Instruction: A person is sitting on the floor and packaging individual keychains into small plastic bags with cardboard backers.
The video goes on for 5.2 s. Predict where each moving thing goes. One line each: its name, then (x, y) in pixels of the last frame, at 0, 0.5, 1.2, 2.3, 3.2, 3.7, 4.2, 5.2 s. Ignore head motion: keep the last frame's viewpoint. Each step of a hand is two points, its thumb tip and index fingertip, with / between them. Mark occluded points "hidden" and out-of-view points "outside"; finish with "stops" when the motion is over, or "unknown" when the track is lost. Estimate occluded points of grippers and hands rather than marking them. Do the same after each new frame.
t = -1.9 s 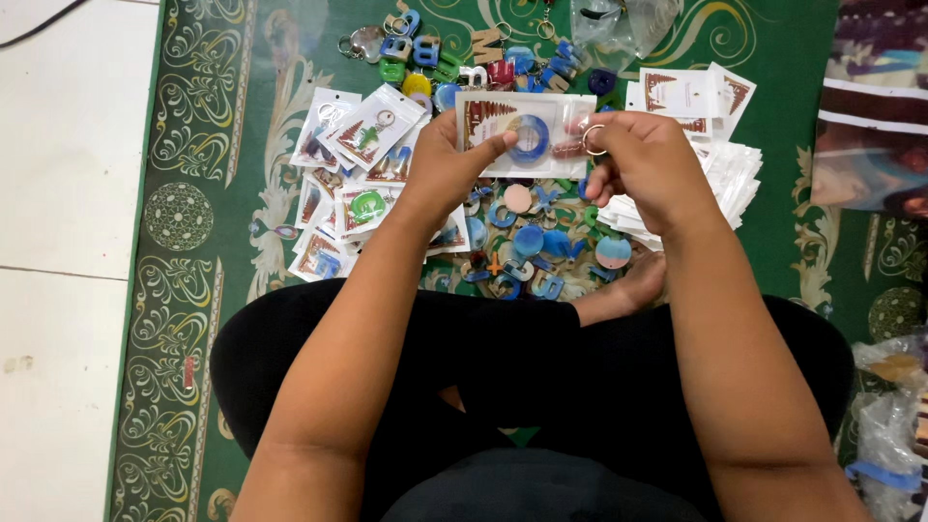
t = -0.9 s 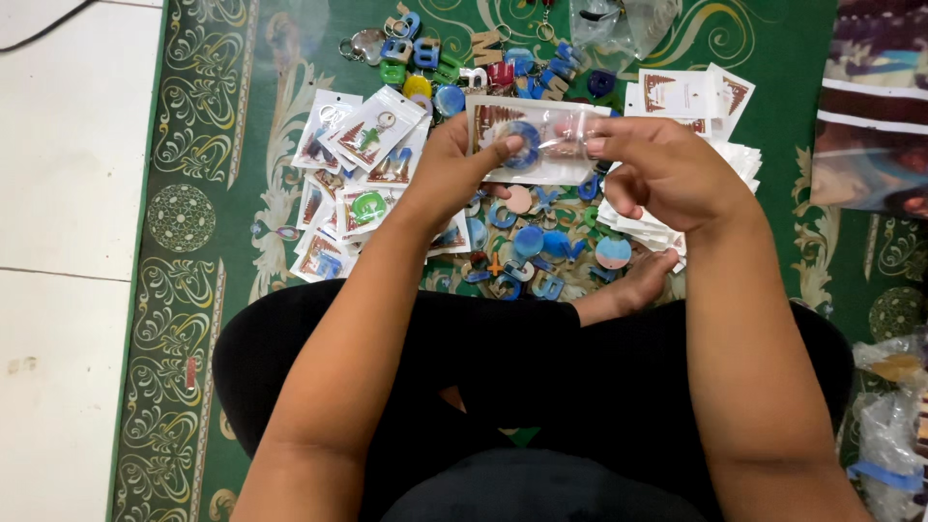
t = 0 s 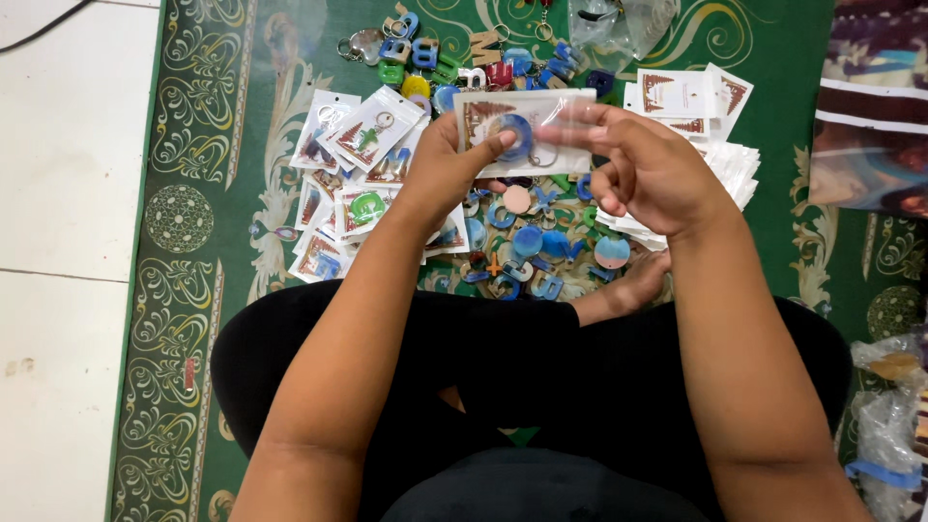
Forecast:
white pouch for blue O keychain: (525, 133) (532, 139) (554, 145) (532, 175) (520, 171) (504, 179) (398, 152) (395, 144)
blue letter O keychain: (512, 138) (507, 141) (538, 173) (528, 201) (520, 192) (502, 197) (402, 172) hidden
left hand: (512, 131)/(502, 120) (518, 139)/(510, 129) (535, 162)/(528, 153) (520, 127)/(523, 131) (484, 124)/(498, 142) (477, 128)/(478, 151) (368, 129)/(339, 131) (451, 142)/(424, 129)
right hand: (603, 132)/(565, 110) (602, 151)/(547, 120) (571, 128)/(577, 123) (558, 137)/(572, 148) (558, 125)/(549, 136) (545, 138)/(543, 150) (657, 133)/(675, 95) (660, 144)/(684, 101)

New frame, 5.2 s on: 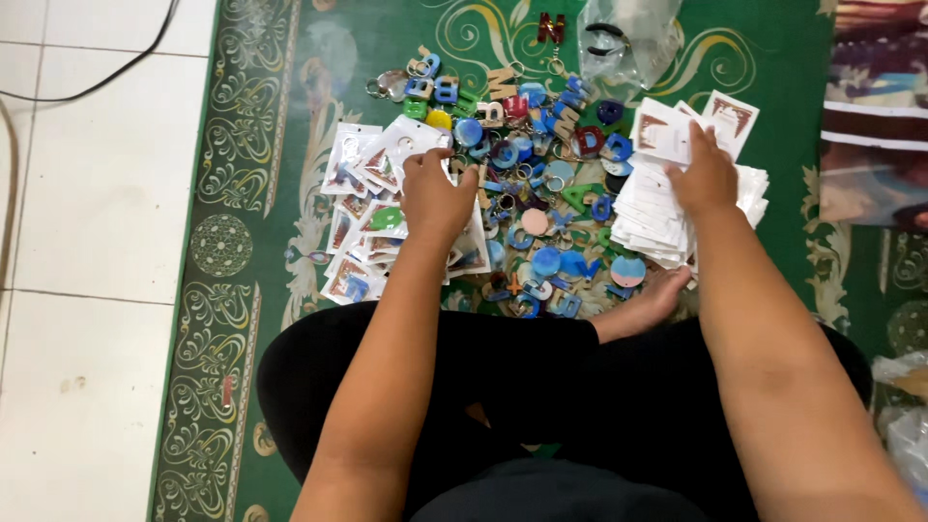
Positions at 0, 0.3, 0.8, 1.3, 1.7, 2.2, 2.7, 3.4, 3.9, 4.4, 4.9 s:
white pouch for blue and tan letter keychain: (673, 133) (667, 124) (530, 169) (543, 161) (549, 185) (561, 198) (552, 195) (548, 197) (529, 183) stops
stack of empty white pouches: (682, 215) (682, 215) (682, 215) (682, 215) (682, 215) (682, 215) (682, 215) (682, 215) (691, 214) (705, 216) (712, 211)
left hand: (473, 171)/(447, 159) (481, 167)/(458, 156) (512, 168)/(510, 167) (518, 169)/(518, 164) (560, 189)/(539, 203) (552, 184)/(549, 210) (540, 188)/(521, 215) (563, 235)/(554, 162) (547, 212)/(513, 138) stops
right hand: (670, 166)/(692, 125) (687, 140)/(686, 151) (557, 210)/(562, 194) (599, 167)/(595, 164) (545, 206)/(553, 195) (554, 201)/(565, 194) (574, 183)/(565, 185) (554, 202)/(557, 189) (637, 255)/(653, 178) (675, 220)/(705, 165) (658, 235)/(701, 232)

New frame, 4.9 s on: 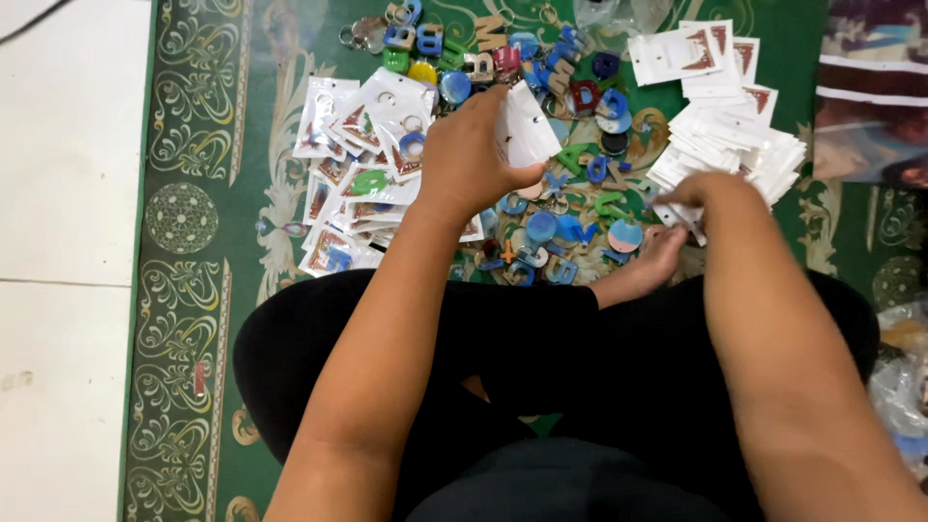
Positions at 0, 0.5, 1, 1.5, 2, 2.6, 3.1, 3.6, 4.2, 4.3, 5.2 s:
white pouch for blue and tan letter keychain: (526, 128) (521, 128) (518, 130) (515, 131) (514, 130) (516, 131) (522, 140) (551, 148) (544, 146) stops
blue and tan letter keychain: hidden hidden hidden hidden hidden (557, 165) (622, 84) (624, 105) (568, 138) (558, 143) (569, 137)
stack of empty white pouches: (725, 162) (749, 159) stops
left hand: (547, 165)/(509, 86) (541, 165)/(498, 83) (542, 168)/(496, 101) (538, 167)/(493, 101) (540, 166)/(493, 100) (541, 166)/(494, 99) (543, 175)/(505, 110) (566, 183)/(543, 106) (558, 179)/(530, 109) (563, 180)/(533, 111) (555, 175)/(533, 109)
right hand: (654, 199)/(695, 195) (599, 224)/(633, 218) (556, 157)/(552, 131) (574, 157)/(586, 128) (556, 163)/(567, 163) (542, 195)/(561, 175) (614, 111)/(624, 100) (635, 98)/(638, 91) (586, 132)/(575, 133) (574, 143)/(562, 141) (590, 123)/(584, 122)

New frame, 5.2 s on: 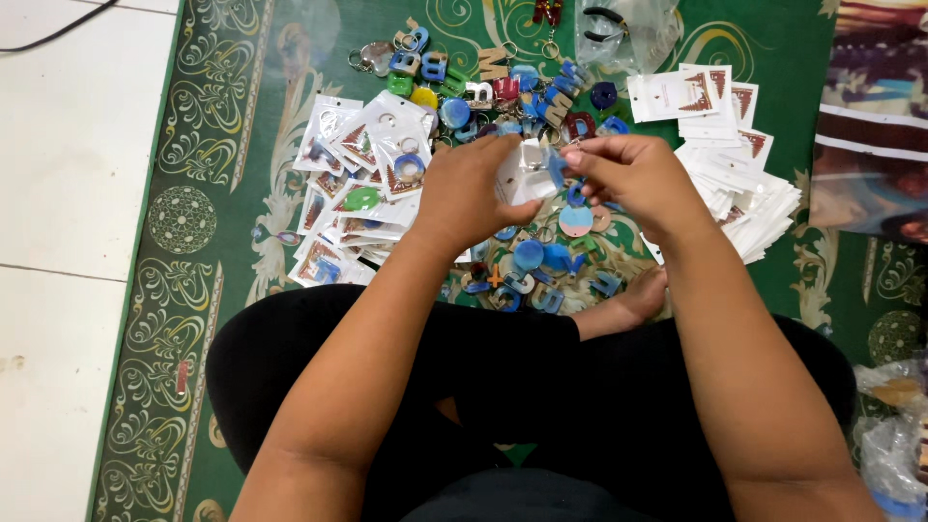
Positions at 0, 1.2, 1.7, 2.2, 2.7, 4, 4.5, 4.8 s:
white pouch for blue and tan letter keychain: (526, 173) (532, 186) (534, 187) (534, 185) (540, 190) (539, 137) (534, 135) (561, 163)
blue and tan letter keychain: (554, 168) (541, 184) (524, 192) (519, 194) (519, 196) (524, 140) (523, 142) (553, 181)
left hand: (538, 205)/(520, 139) (545, 221)/(531, 156) (543, 222)/(533, 159) (545, 219)/(532, 157) (546, 226)/(542, 159) (518, 139)/(511, 135) (511, 141)/(502, 140) (539, 194)/(533, 183)
right hand: (574, 156)/(570, 155) (557, 178)/(572, 171) (553, 186)/(572, 181) (559, 187)/(537, 173) (565, 187)/(536, 180) (621, 140)/(552, 124) (584, 132)/(577, 133) (576, 130)/(580, 133)

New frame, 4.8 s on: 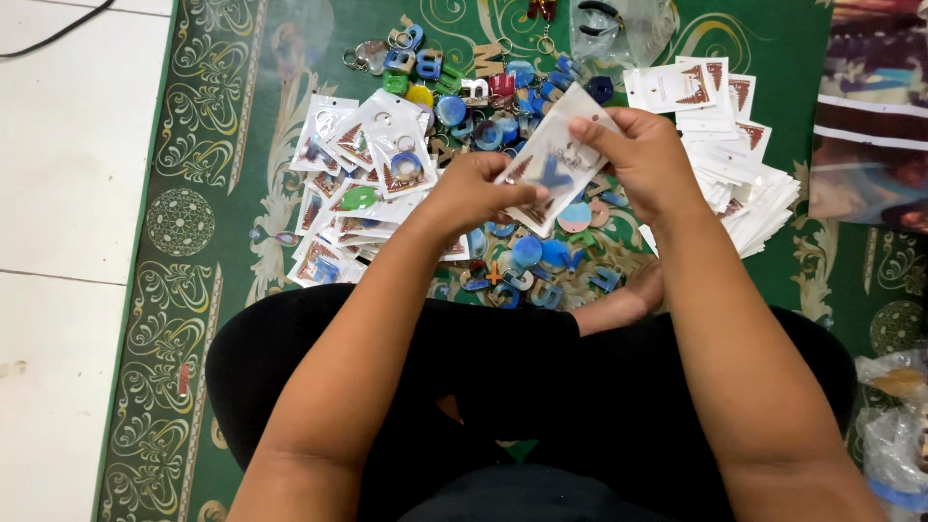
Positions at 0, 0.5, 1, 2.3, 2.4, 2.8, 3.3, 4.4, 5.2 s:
white pouch for blue and tan letter keychain: (555, 158) (537, 191) (531, 179) (390, 138) (388, 155) (379, 158) hidden (353, 178) (353, 178)
blue and tan letter keychain: (548, 177) (533, 207) (526, 200) (393, 160) (383, 172) hidden hidden (345, 185) (345, 185)
white pouch with printed card: (668, 87) (668, 87) (668, 87) (668, 87) (668, 87) (668, 87) (668, 81) (529, 206) (558, 183)
left hand: (534, 190)/(528, 179) (533, 152)/(528, 148) (516, 131)/(517, 134) (357, 102)/(370, 103) (348, 120)/(359, 125) (361, 144)/(340, 144) (393, 139)/(360, 124) (522, 205)/(550, 161) (552, 217)/(530, 184)
right hand: (570, 125)/(574, 128) (536, 163)/(557, 160) (558, 148)/(569, 158) (613, 130)/(607, 153) (630, 160)/(624, 187) (607, 198)/(601, 198) (631, 146)/(646, 120) (568, 179)/(558, 159) (550, 200)/(553, 196)

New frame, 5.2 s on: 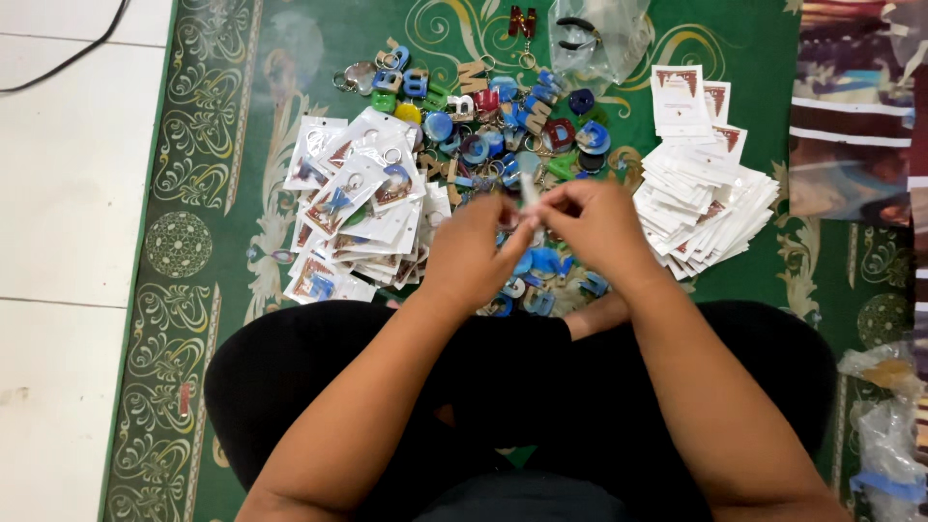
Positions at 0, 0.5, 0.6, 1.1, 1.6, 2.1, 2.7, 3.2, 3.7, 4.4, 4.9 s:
white pouch with printed card: (529, 196) (510, 193) (496, 198) (490, 202) (508, 212) (514, 218) (486, 182) (458, 173) (466, 177) (473, 174) (475, 175)
round pink keychain: hidden hidden hidden hidden hidden hidden hidden hidden (558, 183) (573, 158) (568, 127)
left hand: (535, 227)/(513, 196) (508, 202)/(504, 237) (499, 204)/(495, 241) (500, 215)/(499, 235) (517, 251)/(517, 163) (521, 248)/(532, 176) (511, 218)/(495, 141) (500, 203)/(475, 134) stops
right hand: (533, 210)/(537, 206) (524, 218)/(524, 210) (529, 213)/(528, 210) (521, 212)/(499, 214) (533, 212)/(518, 202) (525, 239)/(520, 231) (510, 221)/(520, 210) (515, 188)/(509, 181) (572, 162)/(541, 157) (592, 131)/(561, 141) (569, 159)/(588, 98)

